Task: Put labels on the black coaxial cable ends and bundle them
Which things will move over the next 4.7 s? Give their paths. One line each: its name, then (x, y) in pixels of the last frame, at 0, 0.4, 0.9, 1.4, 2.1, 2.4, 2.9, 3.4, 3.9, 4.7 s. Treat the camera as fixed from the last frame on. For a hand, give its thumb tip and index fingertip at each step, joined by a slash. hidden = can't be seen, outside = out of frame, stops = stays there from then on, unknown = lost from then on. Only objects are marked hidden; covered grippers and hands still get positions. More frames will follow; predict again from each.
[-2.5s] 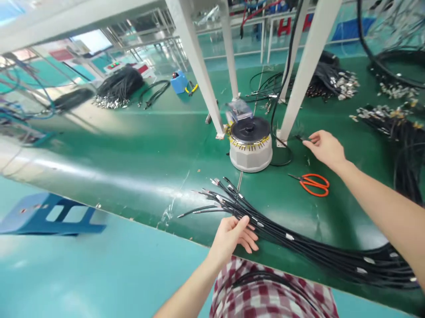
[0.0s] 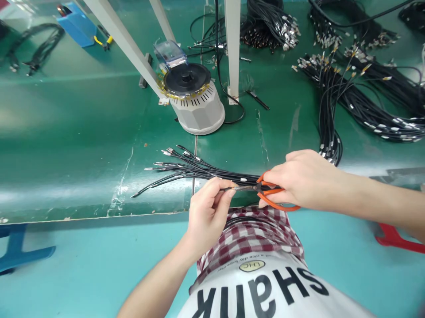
orange-handled scissors: (269, 192) (267, 194) (268, 196) (268, 197) (257, 172) (248, 174) (235, 147) (252, 147) stops
black coaxial cable: (224, 191) (223, 194) (223, 195) (222, 198) (211, 197) (215, 203) (201, 200) (209, 225) (207, 227) (215, 230)
left hand: (231, 192)/(236, 190) (230, 194)/(234, 192) (230, 197)/(235, 195) (230, 199)/(234, 195) (217, 198)/(226, 192) (220, 205)/(220, 195) (201, 200)/(208, 201) (204, 203)/(210, 204) (202, 205)/(208, 207) (213, 212)/(216, 209)
right hand: (262, 196)/(280, 189) (258, 203)/(279, 199) (258, 203)/(279, 194) (259, 206)/(280, 193) (241, 191)/(249, 184) (229, 195)/(233, 187) (234, 157)/(236, 152) (198, 59)/(209, 86) (202, 81)/(204, 89) (202, 79)/(203, 88)

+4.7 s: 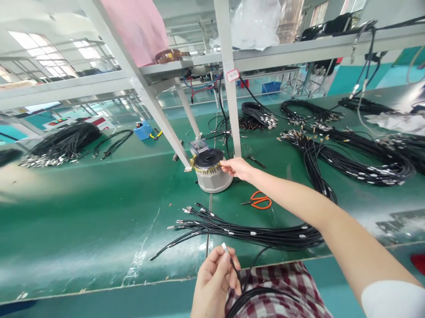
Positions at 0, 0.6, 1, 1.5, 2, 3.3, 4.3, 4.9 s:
black coaxial cable: (235, 270) (233, 263) (238, 263) (239, 264) (240, 264) (237, 264) (232, 268) (223, 270)
small yellow tape label: (221, 165) (225, 188) (229, 210) (237, 249) (237, 249) (234, 248) (230, 252) (222, 256)
left hand: (233, 252)/(234, 253) (231, 253)/(226, 238) (237, 255)/(233, 238) (238, 257)/(236, 238) (239, 258)/(236, 239) (233, 250)/(233, 241) (231, 253)/(230, 263) (225, 260)/(224, 265)
right hand: (221, 162)/(221, 165) (230, 230)/(235, 228) (238, 252)/(241, 250) (238, 252)/(242, 250) (239, 253)/(242, 251) (238, 249)/(238, 251) (230, 250)/(229, 249) (221, 258)/(225, 256)

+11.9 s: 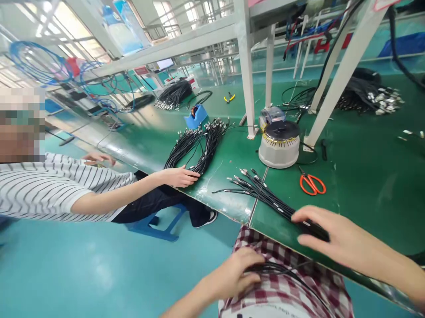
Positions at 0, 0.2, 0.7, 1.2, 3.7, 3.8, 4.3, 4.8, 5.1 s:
black coaxial cable: hidden hidden hidden hidden (259, 239) (268, 228) (272, 225) (335, 268) (329, 278)
left hand: (254, 264)/(258, 253) (200, 192)/(197, 184) (274, 223)/(274, 216) (277, 214)/(279, 211) (261, 227)/(268, 227) (268, 217)/(274, 221) (270, 209)/(275, 214) (266, 206)/(275, 211) (273, 211)/(281, 218)
right hand: (302, 234)/(297, 216) (290, 222)/(287, 207) (301, 222)/(292, 213) (305, 222)/(293, 211) unknown

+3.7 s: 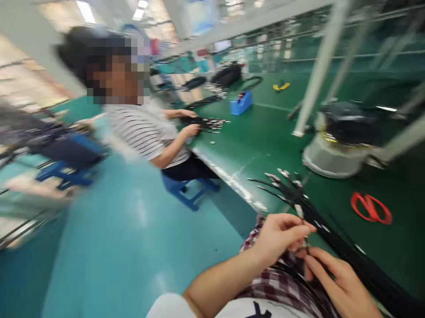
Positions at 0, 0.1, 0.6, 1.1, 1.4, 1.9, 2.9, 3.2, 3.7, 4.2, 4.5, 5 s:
black coaxial cable: (306, 243) (313, 236) (318, 235) outside outside outside (376, 298) (379, 301) (380, 301) (377, 304) stops
small yellow tape label: hidden hidden hidden hidden hidden (369, 147) (340, 237) (342, 240) (345, 243) (341, 245) (341, 244) (337, 239)
left hand: (314, 232)/(317, 235) (320, 225)/(323, 231) (321, 218)/(325, 224) (315, 213)/(325, 221) (321, 221)/(329, 232) (322, 222)/(328, 230) (339, 244)/(340, 228) (340, 247)/(343, 231) (341, 249)/(343, 232) (341, 253)/(343, 234) (341, 252)/(343, 234) (335, 239)/(339, 233)

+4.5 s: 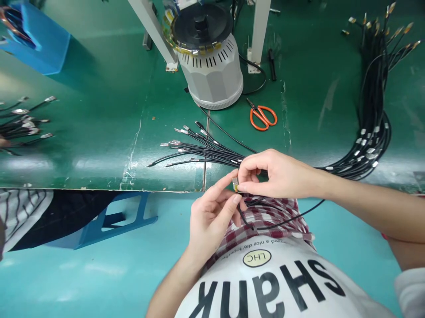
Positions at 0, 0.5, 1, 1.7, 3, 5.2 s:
black coaxial cable: (276, 225) (274, 231) (273, 232) (276, 237) (276, 237) hidden
small yellow tape label: (236, 188) (232, 185) (230, 185) (228, 181) (226, 194) hidden
left hand: (240, 197)/(238, 172) (230, 188)/(234, 175) (237, 191)/(230, 195) (231, 190)/(231, 197) (231, 198)/(233, 203) (265, 238)/(270, 236)
right hand: (244, 187)/(248, 192) (239, 187)/(242, 192) (236, 184)/(238, 188) (231, 186)/(232, 186) (229, 199)/(228, 190) (231, 144)/(238, 142)

